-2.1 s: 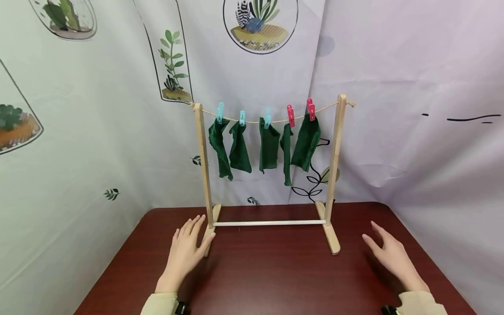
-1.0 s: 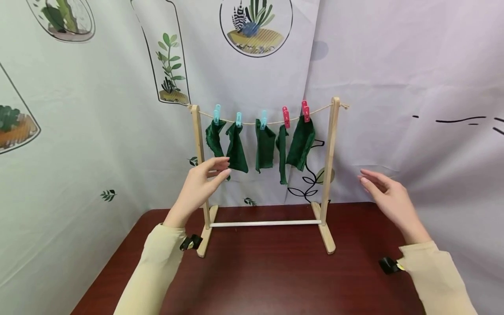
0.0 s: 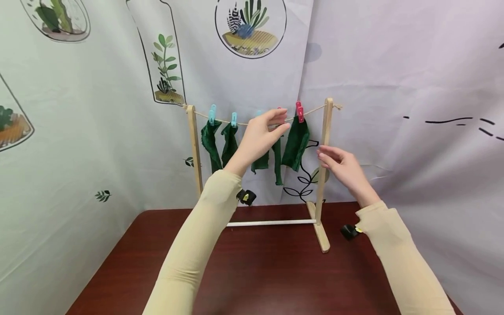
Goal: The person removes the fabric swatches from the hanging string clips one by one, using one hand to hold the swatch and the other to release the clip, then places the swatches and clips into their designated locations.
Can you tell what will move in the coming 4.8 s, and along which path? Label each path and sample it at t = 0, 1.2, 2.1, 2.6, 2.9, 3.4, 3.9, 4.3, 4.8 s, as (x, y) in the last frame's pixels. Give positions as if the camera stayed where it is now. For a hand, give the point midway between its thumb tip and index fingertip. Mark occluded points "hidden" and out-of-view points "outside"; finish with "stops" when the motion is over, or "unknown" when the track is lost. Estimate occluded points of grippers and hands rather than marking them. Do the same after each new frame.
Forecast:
pink clothespin: (300, 112) (300, 109) (303, 111) (304, 104) (295, 100) (228, 116) (182, 140) (172, 172) (173, 207)
green fabric swatch: (296, 144) (296, 145) (303, 144) (308, 142) (324, 150) (357, 158) (367, 177) (366, 197) (365, 218)
left hand: (286, 116) (301, 103) (302, 102) (303, 91) (293, 88) (224, 105) (176, 130) (166, 165) (168, 205)
right hand: (318, 150) (306, 131) (310, 125) (315, 124) (328, 124) (359, 133) (370, 154) (369, 178) (366, 200)

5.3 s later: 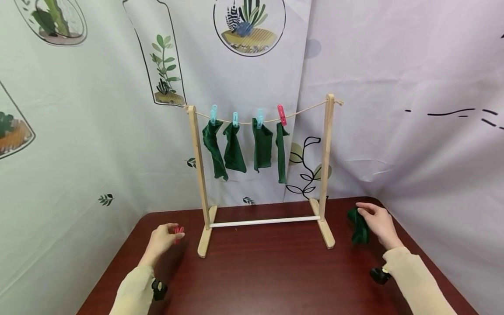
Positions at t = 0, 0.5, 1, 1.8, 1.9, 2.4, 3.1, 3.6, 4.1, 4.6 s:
pink clothespin: (179, 234) (184, 241) (188, 242) (193, 241) (194, 241) (193, 241) stops
green fabric swatch: (359, 227) (349, 235) (346, 239) stops
left hand: (174, 232) (178, 241) (181, 243) (186, 243) (186, 242) (186, 243) (186, 237) (193, 220) (213, 193) (233, 168)
right hand: (358, 208) (344, 218) (341, 228) (338, 230) (337, 230) (336, 230) (338, 224) (344, 206) (334, 176) (319, 154)

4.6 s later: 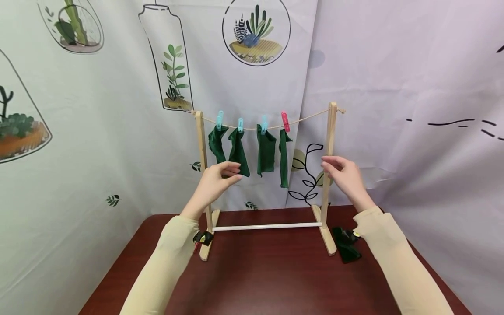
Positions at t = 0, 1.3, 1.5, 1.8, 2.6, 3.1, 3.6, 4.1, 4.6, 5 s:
pink clothespin: (285, 122) (285, 121) (284, 121) (284, 121) (288, 122) (288, 124) (288, 116) (283, 112) (244, 110) (199, 115)
long green fabric swatch: (284, 158) (284, 158) (284, 162) (283, 163) (286, 162) (289, 161) (288, 165) (296, 167) (317, 165) (344, 161)
left hand: (237, 171) (283, 117) (283, 116) (284, 116) (289, 118) (287, 116) (287, 107) (281, 103) (240, 101) (192, 103)
right hand: (321, 160) (289, 137) (285, 137) (287, 138) (292, 134) (291, 135) (291, 135) (295, 136) (319, 132) (348, 128)

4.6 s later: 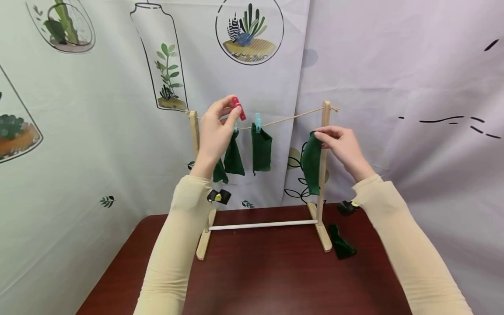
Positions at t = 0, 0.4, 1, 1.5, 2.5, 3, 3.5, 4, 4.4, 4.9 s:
pink clothespin: (239, 108) (193, 115) (157, 152) (165, 196) (170, 240) (173, 242) stops
long green fabric swatch: (312, 163) (336, 159) (364, 176) (368, 201) (361, 224) (356, 227) (353, 227) (358, 227) stops
left hand: (234, 100) (186, 103) (148, 145) (156, 193) (162, 242) (165, 244) stops
right hand: (313, 131) (342, 127) (370, 145) (373, 177) (363, 207) (354, 214) (351, 222) (358, 229) (363, 230) (363, 230)

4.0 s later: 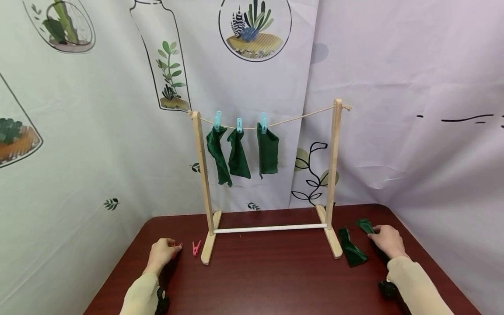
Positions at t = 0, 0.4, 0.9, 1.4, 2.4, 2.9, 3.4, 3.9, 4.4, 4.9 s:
long green fabric swatch: (375, 240) (376, 242) (377, 245) (390, 257) stops
left hand: (171, 248) (171, 247) (171, 246) (162, 228) (198, 163) (234, 140) (254, 122) (261, 113) stops
right hand: (371, 235) (377, 236) (377, 236) (382, 214) (344, 160) (309, 148) (283, 141) (272, 137) stops

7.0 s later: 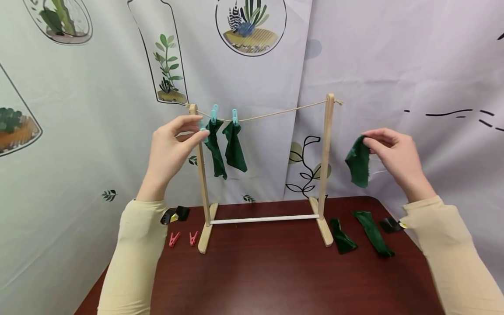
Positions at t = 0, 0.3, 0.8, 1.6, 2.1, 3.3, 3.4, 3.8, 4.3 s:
light blue clothespin: (205, 131) (181, 144) (155, 178) (147, 244) (151, 266) (156, 254) stops
wide green fabric swatch: (358, 162) (378, 169) (424, 194) (462, 270) (442, 288) hidden hidden (407, 274) (397, 269)
left hand: (199, 124) (176, 137) (148, 172) (142, 237) (149, 260) (154, 259) stops
right hand: (363, 137) (386, 143) (433, 166) (464, 243) (429, 268) unknown

